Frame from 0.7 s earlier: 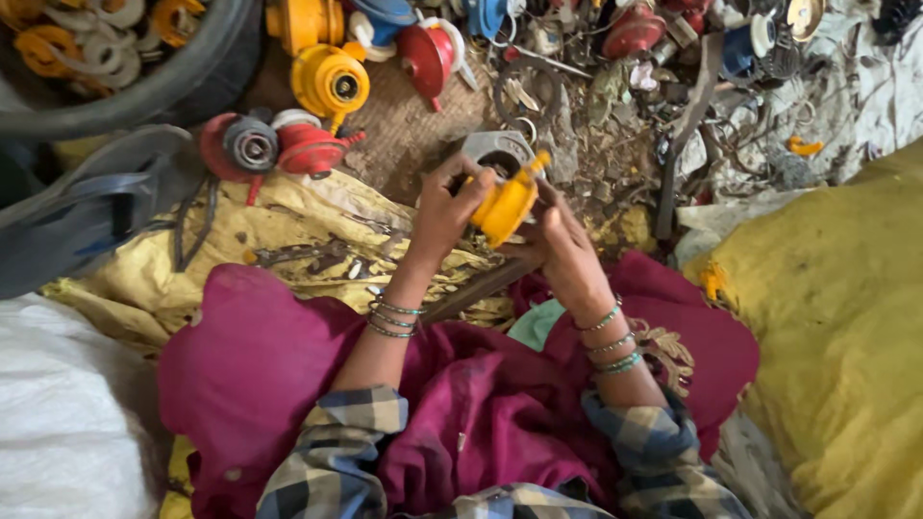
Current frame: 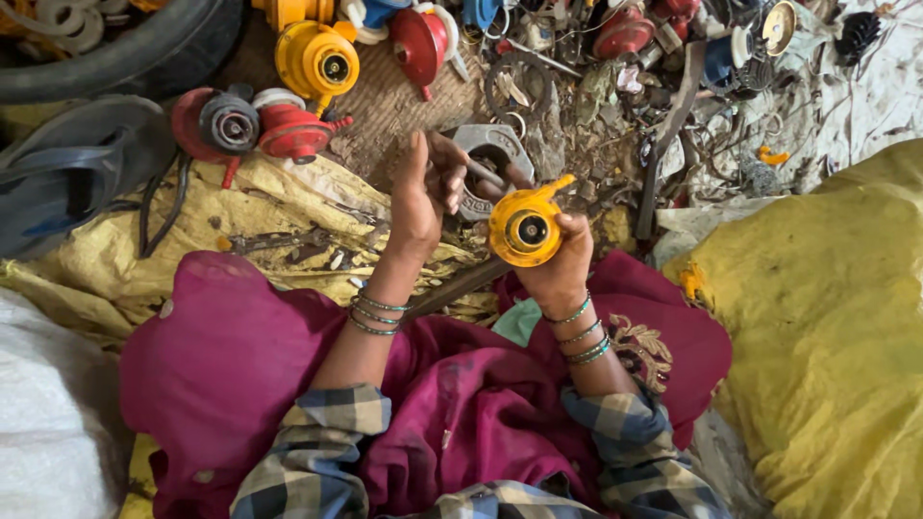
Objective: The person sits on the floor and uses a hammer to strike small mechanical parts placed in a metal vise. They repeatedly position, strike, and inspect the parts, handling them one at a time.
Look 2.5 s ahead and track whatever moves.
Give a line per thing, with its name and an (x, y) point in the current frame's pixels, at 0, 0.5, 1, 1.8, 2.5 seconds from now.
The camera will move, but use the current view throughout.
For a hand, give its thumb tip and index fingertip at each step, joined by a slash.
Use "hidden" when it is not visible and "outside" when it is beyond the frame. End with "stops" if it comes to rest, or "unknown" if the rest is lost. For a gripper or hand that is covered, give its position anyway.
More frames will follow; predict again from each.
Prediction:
yellow gas regulator: (526, 228) (534, 225) (545, 219) (486, 217) (496, 211)
left hand: (414, 135)/(457, 161) (419, 134)/(459, 161) (422, 135)/(460, 162) (422, 134)/(458, 162) (490, 175)/(475, 182)
right hand: (564, 216)/(509, 172) (573, 210)/(515, 174) (585, 204)/(535, 166) (499, 216)/(510, 163) (483, 221)/(518, 164)

